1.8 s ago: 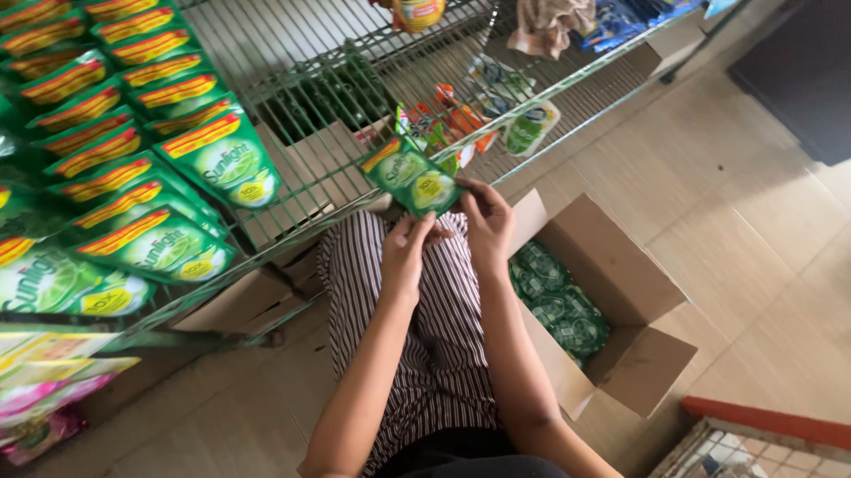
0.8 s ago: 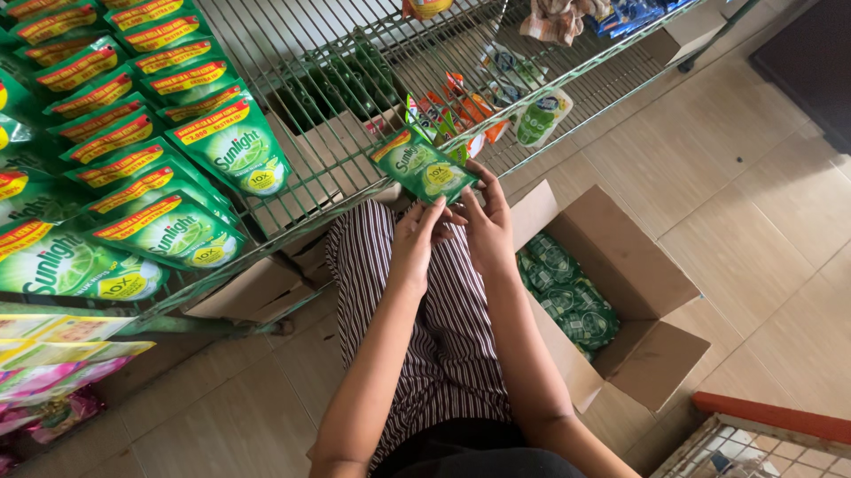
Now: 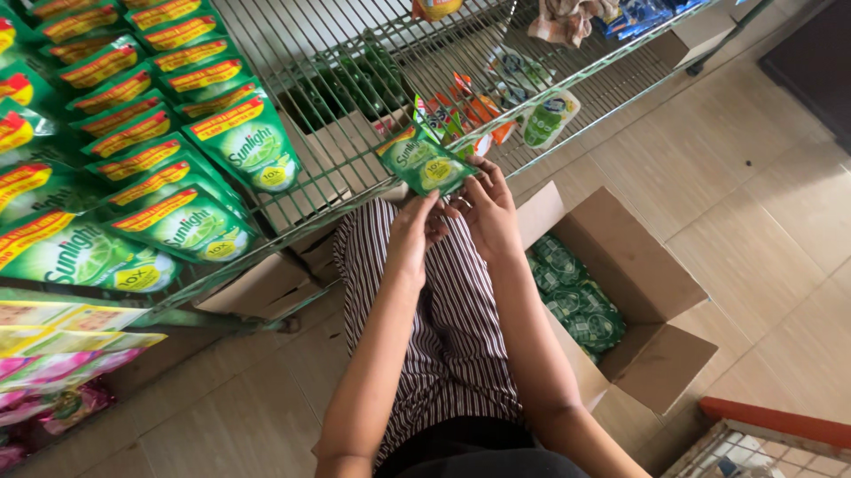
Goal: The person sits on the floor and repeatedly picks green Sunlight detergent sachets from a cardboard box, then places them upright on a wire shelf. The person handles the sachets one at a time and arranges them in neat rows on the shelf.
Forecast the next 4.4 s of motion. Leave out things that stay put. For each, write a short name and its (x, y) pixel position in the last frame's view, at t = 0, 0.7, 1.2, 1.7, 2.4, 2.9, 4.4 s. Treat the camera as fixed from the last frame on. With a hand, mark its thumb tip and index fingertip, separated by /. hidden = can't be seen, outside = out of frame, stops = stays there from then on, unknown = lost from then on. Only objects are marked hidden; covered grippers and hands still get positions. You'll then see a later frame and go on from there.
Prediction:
green Sunlight detergent sachet: (425, 162) (425, 165) (440, 174) (499, 177) (609, 216) (542, 201) (244, 187)
left hand: (432, 194)/(441, 207) (431, 199)/(442, 207) (425, 188)/(437, 197) (473, 178)/(478, 162) (583, 215)/(577, 219) (533, 187)/(537, 176) (213, 155)/(202, 147)
right hand: (473, 177)/(471, 159) (469, 189)/(476, 169) (481, 193)/(486, 169) (528, 238)/(548, 196) (629, 221)/(626, 215) (564, 194)/(564, 187) (296, 169)/(297, 177)

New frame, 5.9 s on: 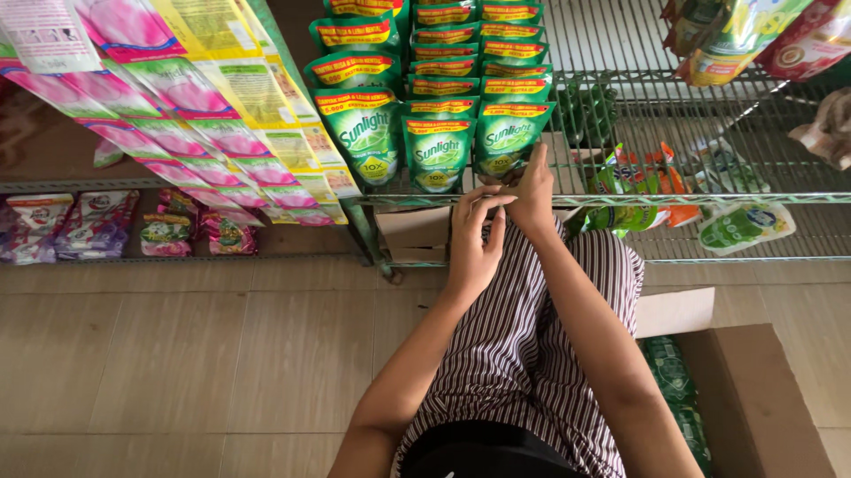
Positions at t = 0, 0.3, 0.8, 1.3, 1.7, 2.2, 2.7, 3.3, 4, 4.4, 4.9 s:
green Sunlight detergent sachet: (508, 137) (502, 140) (491, 139) stops
green Sunlight detergent sachet: hidden hidden hidden hidden hidden hidden (705, 389) (787, 382) (646, 195) (597, 204) (599, 214)
left hand: (503, 213)/(508, 197) (502, 215)/(509, 201) (511, 219)/(516, 201) (631, 242)/(650, 228) (768, 338)/(802, 325) (737, 341)/(743, 336) (735, 338)/(739, 332) (731, 371)/(736, 371) (628, 226)/(631, 220) (589, 241)/(590, 247) (588, 247)/(587, 259)
right hand: (484, 175)/(525, 153) (480, 175)/(514, 156) (476, 175)/(515, 157) (655, 240)/(672, 232) (676, 403)/(688, 406) (648, 398)/(677, 405) (712, 392)/(717, 388) (841, 368)/(850, 365) (670, 263)/(682, 238) (628, 250)/(636, 233) (643, 252)/(646, 240)

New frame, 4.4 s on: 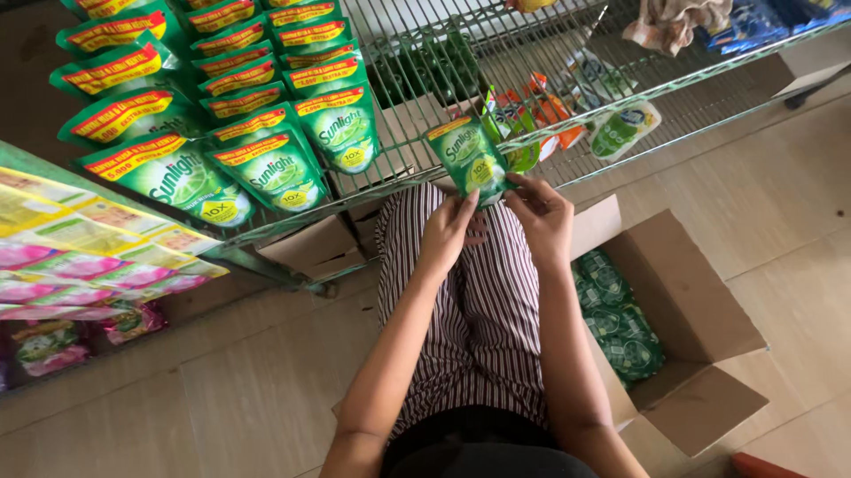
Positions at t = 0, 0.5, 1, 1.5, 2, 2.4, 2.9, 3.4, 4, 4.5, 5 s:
green Sunlight detergent sachet: (468, 159) (465, 174) (477, 184) (476, 185) (474, 180) (466, 193) (464, 161) (450, 177) (384, 177) (329, 161) (323, 171)
left hand: (472, 198)/(479, 203) (473, 205)/(479, 216) (476, 215)/(485, 227) (480, 215)/(492, 226) (484, 218)/(494, 231) (450, 187)/(464, 184) (448, 165)/(456, 148) (443, 164)/(453, 149) (408, 120)/(403, 108) (351, 86)/(357, 89) (344, 122)/(326, 111)
right hand: (509, 195)/(511, 177) (522, 193)/(522, 180) (532, 203)/(532, 190) (525, 202)/(529, 189) (525, 191)/(529, 182) (508, 211)/(511, 203) (504, 218)/(512, 201) (491, 129)/(501, 133) (439, 119)/(446, 116) (384, 126)/(396, 102) (361, 172)/(369, 158)

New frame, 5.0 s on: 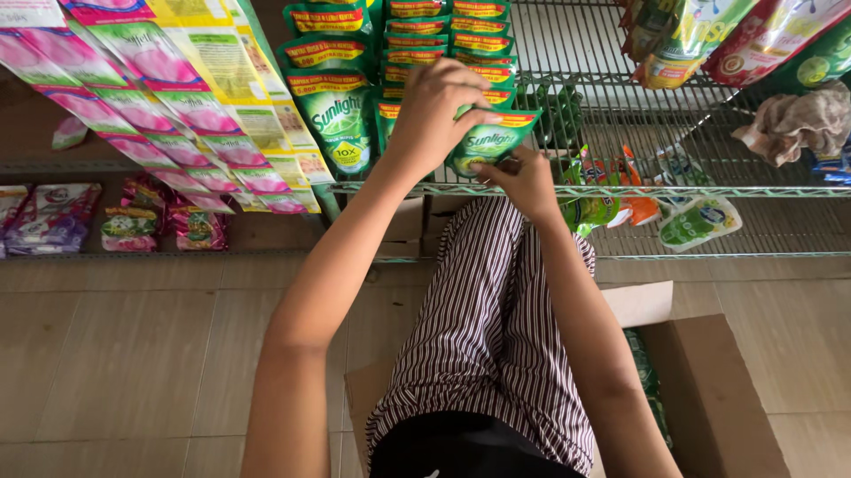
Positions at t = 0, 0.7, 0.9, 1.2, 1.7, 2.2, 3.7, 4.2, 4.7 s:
green Sunlight detergent sachet: (489, 143) (479, 136) (474, 134) (472, 137) (473, 136) (470, 139) (468, 155) stops
left hand: (499, 116)/(487, 102) (482, 113)/(469, 106) (475, 113)/(463, 105) (469, 115)/(459, 106) (468, 114)/(455, 107) (474, 71)/(467, 81) (547, 153)/(555, 97) (706, 336)/(754, 285) (674, 351)/(706, 316)
right hand: (478, 168)/(487, 159) (459, 174)/(486, 154) (458, 171)/(487, 159) (457, 172)/(486, 157) (457, 174)/(487, 159) (459, 174)/(486, 161) (504, 197)/(526, 165) (689, 345)/(696, 345) (629, 408)/(644, 418)

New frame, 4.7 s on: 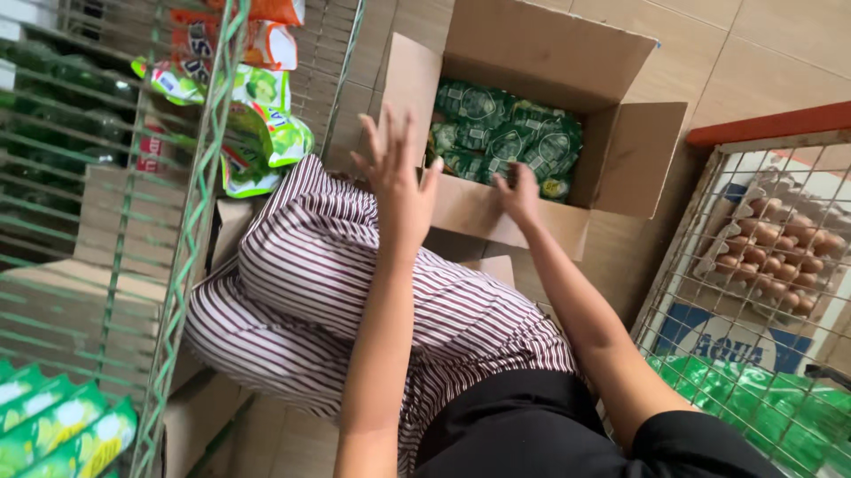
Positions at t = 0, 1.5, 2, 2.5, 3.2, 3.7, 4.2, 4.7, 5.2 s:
green Sunlight detergent sachet: hidden (381, 264) outside outside outside outside outside outside outside
left hand: (442, 164)/(414, 111) (385, 205)/(405, 183) (218, 288)/(214, 230) (105, 366)/(91, 336) (50, 402)/(35, 376) outside outside outside outside
right hand: (493, 172)/(510, 160) (457, 149)/(445, 122) (306, 274)/(300, 261) (212, 323)/(219, 317) (15, 372)/(27, 343) outside outside outside outside

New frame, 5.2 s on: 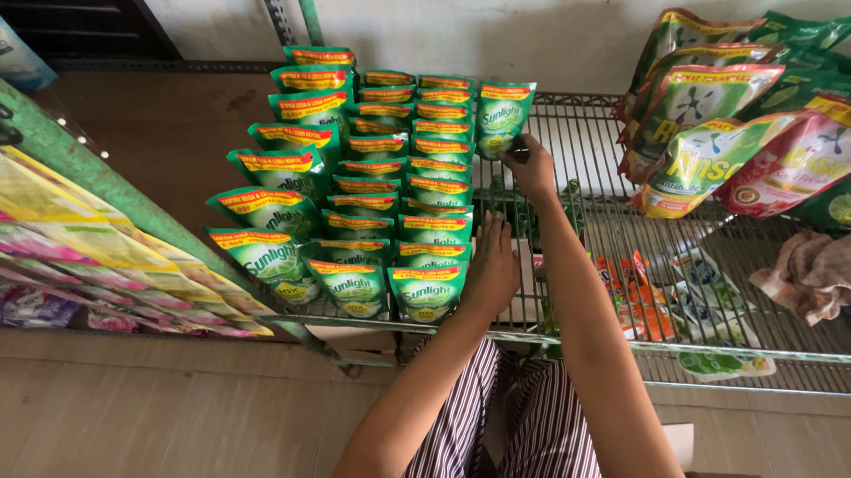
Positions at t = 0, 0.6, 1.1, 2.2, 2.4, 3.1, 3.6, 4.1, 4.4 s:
green Sunlight detergent sachet: (503, 121) (501, 116) (519, 136) hidden hidden hidden hidden hidden hidden
left hand: (513, 255)/(505, 224) (513, 257)/(506, 226) (533, 246)/(545, 208) outside outside outside outside outside outside
right hand: (500, 158)/(510, 148) (500, 157)/(511, 139) (574, 262)/(599, 234) outside outside outside outside outside outside

